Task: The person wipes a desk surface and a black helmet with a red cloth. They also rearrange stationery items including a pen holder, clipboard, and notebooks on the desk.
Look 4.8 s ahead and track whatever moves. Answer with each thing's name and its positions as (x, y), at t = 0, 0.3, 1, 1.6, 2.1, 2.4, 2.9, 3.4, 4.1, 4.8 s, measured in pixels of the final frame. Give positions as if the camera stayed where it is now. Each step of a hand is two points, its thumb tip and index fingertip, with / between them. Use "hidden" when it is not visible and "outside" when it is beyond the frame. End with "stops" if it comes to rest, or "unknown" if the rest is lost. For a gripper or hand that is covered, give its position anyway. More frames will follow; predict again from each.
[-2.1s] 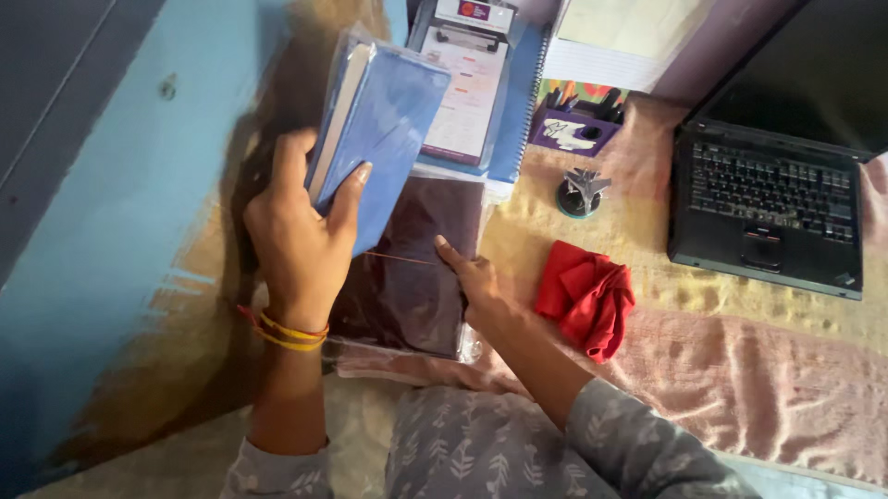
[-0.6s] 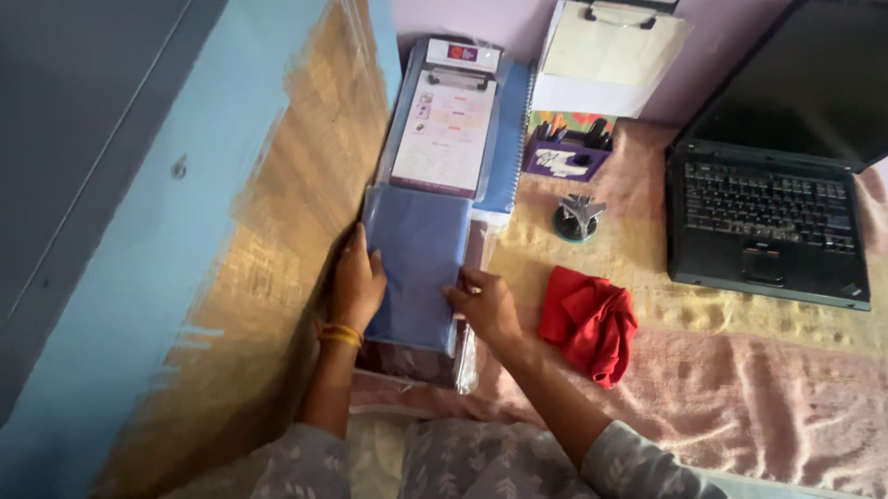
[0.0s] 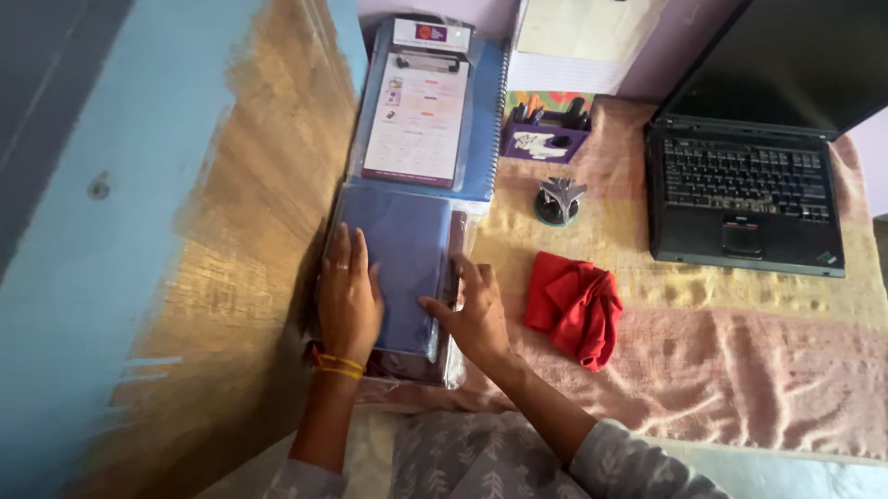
left hand: (374, 265)/(356, 230) (395, 276)/(369, 242) (397, 276)/(374, 241) (398, 279)/(373, 244) (397, 282)/(371, 245) (405, 281)/(379, 245) (407, 279)/(381, 244) (455, 265)/(446, 229) (514, 219)/(506, 192) (415, 155)/(380, 130)
right hand: (428, 304)/(460, 260) (436, 303)/(474, 273) (432, 306)/(473, 270) (438, 318)/(468, 280) (432, 322)/(468, 284) (442, 321)/(477, 278) (478, 346)/(480, 302) (522, 364)/(510, 351) (559, 290)/(571, 263) (484, 204)/(510, 167)

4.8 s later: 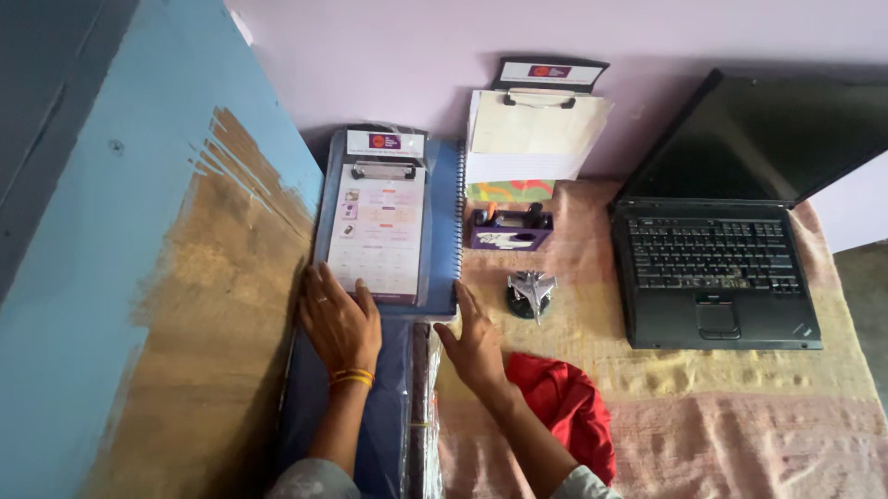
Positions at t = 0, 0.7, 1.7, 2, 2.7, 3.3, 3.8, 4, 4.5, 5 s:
left hand: (359, 282)/(318, 263) (359, 280)/(327, 259) (374, 280)/(351, 259) (373, 282)/(351, 261) (480, 246)/(470, 197) (484, 251)/(478, 204) (480, 246)/(477, 214) stops
right hand: (437, 323)/(460, 281) (441, 297)/(463, 267) (442, 287)/(450, 259) (449, 279)/(455, 256) (546, 244)/(563, 210) (543, 239)/(545, 216) (540, 248)/(543, 222) (543, 258)/(559, 234) (533, 292)/(554, 263) (512, 290)/(533, 263)

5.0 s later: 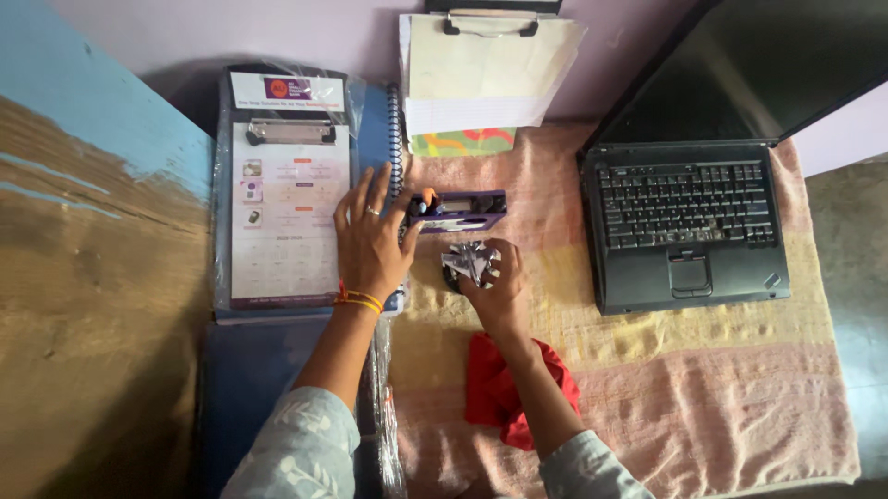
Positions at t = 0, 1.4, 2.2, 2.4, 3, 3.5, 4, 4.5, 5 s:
purple pen holder: (457, 212) (461, 183) (462, 181) (462, 181) (462, 181) (462, 181) (462, 181) (462, 181) (475, 183)
left hand: (418, 224)/(409, 187) (417, 223)/(411, 179) (408, 223)/(408, 175) (408, 222)/(408, 177) (408, 223)/(412, 178) (408, 221)/(411, 168) (410, 220)/(417, 172) stops
right hand: (462, 273)/(487, 239) (492, 191)/(497, 159) (453, 280)/(485, 226) (456, 277)/(488, 231) (487, 222)/(505, 193) (566, 118)/(576, 97) (563, 80)/(568, 57) (521, 164)/(514, 129) (505, 181)/(505, 171)

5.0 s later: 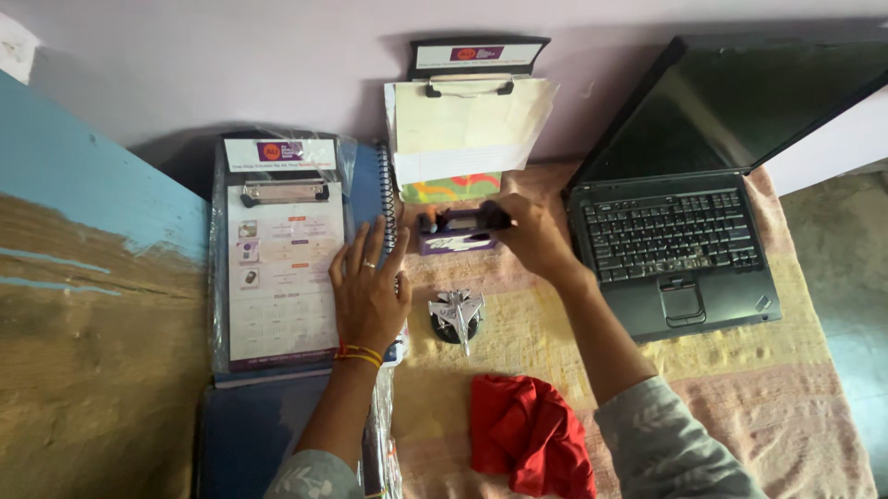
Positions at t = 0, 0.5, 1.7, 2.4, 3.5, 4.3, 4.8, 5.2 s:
purple pen holder: (459, 231) (472, 237) (477, 238) (477, 238) (542, 211) (523, 221) stops
silver model jet on round base: (455, 316) (455, 316) (489, 308) stops
right hand: (488, 227)/(487, 218) (503, 236)/(508, 203) (488, 322)/(516, 272) (513, 268)/(536, 226) (585, 217)/(587, 182) (574, 221)/(574, 190) (570, 224)/(574, 189) (587, 315)/(587, 300)

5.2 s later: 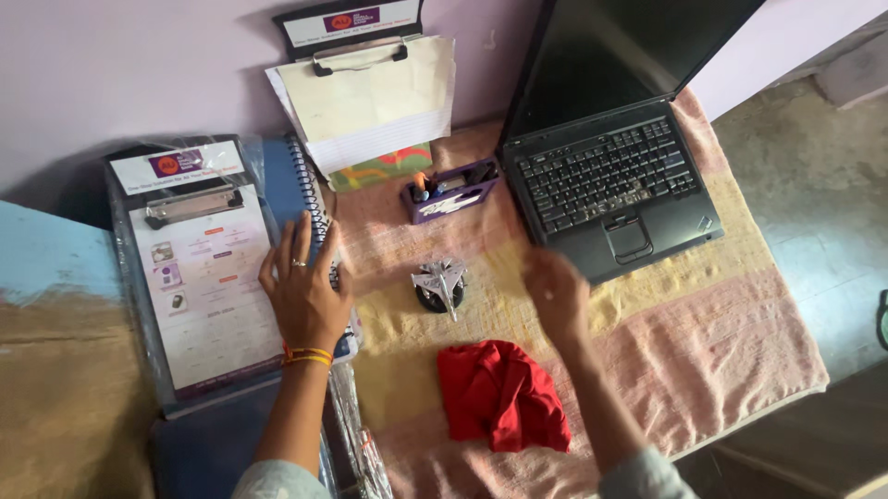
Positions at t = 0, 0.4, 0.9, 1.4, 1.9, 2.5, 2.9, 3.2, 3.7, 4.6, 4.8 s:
silver model jet on round base: (440, 286) (440, 286) (446, 281) (443, 285) (435, 279) (431, 271) (434, 268) (433, 269) (447, 270) (454, 262) (453, 265)
red cloth: (502, 395) (483, 388) (491, 399) (497, 429) (501, 376) (507, 366) (517, 364) stops
left hand: (342, 266)/(332, 225) (347, 268)/(331, 229) (438, 332)/(439, 298) (457, 339)/(440, 299) (449, 324)/(415, 290) (430, 286)/(420, 273) (415, 286)/(399, 258) (411, 284)/(400, 256) (449, 286)/(441, 262) (469, 287)/(453, 256) (469, 289)/(453, 259)
right hand: (528, 273)/(527, 259) (468, 435)/(474, 366) (493, 461)/(485, 417) (536, 478)/(510, 455) (548, 430)/(524, 395) (540, 429)/(510, 388) (494, 285)/(481, 265) (476, 276)/(468, 254) (482, 268)/(473, 247) (487, 273)/(477, 253) (481, 278)/(473, 258)

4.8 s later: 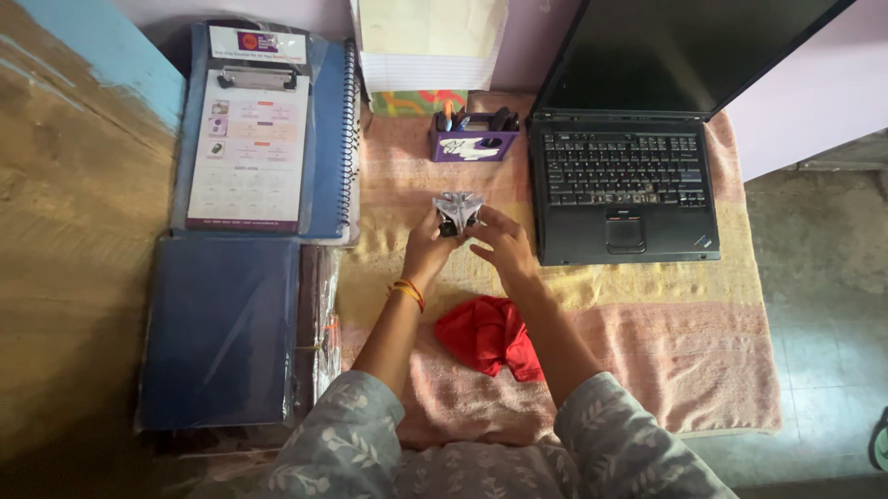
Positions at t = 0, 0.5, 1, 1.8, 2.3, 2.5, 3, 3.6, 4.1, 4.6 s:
clipboard with cream and lined papers: (429, 46) (429, 46) outside outside outside outside outside outside outside outside
left hand: (465, 237)/(459, 207) (447, 230)/(438, 204) (366, 31)/(359, 23) outside outside outside outside outside outside outside
right hand: (478, 227)/(477, 211) (490, 225)/(488, 211) (541, 69)/(539, 51) outside outside outside outside outside outside (478, 28)/(474, 8)

